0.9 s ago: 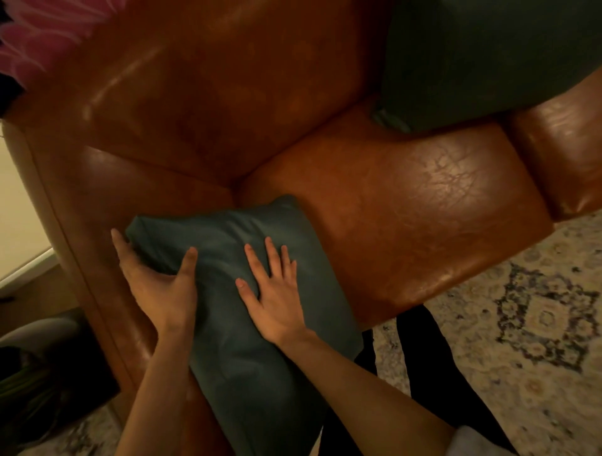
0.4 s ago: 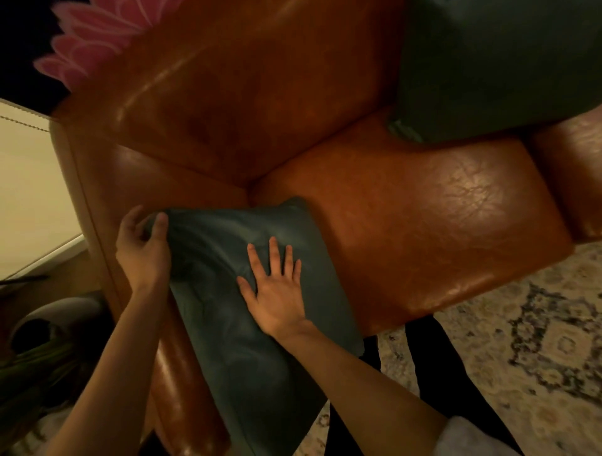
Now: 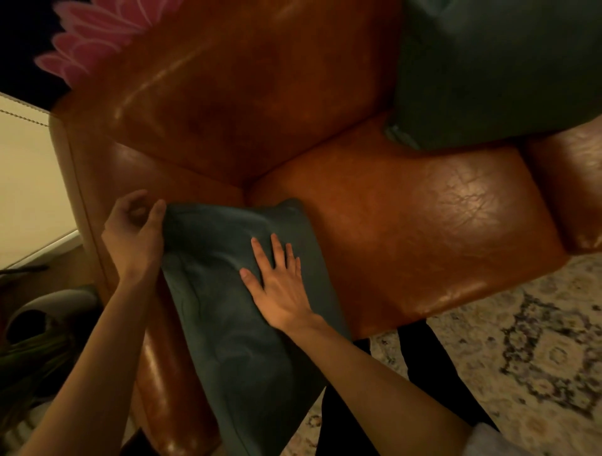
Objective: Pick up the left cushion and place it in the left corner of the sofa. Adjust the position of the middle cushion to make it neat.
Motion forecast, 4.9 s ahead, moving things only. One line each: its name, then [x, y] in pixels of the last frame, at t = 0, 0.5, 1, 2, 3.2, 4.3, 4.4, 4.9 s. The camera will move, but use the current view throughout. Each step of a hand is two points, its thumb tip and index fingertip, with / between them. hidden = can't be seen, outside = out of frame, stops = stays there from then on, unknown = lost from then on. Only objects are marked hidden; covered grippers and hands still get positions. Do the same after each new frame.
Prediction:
dark green square cushion: [249, 320] [248, 285] stops
dark green square cushion: [499, 64] [499, 64] [574, 16] [415, 66] [394, 70] [394, 88] stops
left hand: [159, 199]/[144, 188] [320, 168]/[317, 143] [475, 49]/[398, 37] [337, 75]/[316, 77] [356, 100]/[336, 119] [571, 341]/[596, 327] outside outside
right hand: [243, 269]/[254, 237] [389, 207]/[381, 210] outside outside [455, 34]/[476, 45] outside outside outside

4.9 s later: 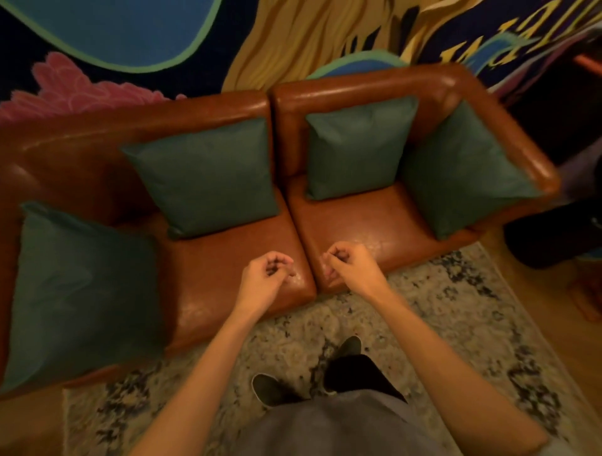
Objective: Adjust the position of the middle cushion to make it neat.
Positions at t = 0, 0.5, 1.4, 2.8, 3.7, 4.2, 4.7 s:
dark green square cushion: [357, 149] [357, 149] [357, 149] [348, 147] [356, 145] [357, 144] [343, 141]
left hand: [287, 268]/[293, 266] [394, 240]/[402, 239] [346, 185]/[330, 177] [326, 129]/[310, 126] [334, 130]/[314, 133] [349, 170]/[347, 169] [424, 156]/[425, 150]
right hand: [324, 256]/[325, 265] [438, 240]/[438, 246] [418, 160]/[423, 155] [384, 136]/[391, 126] unknown

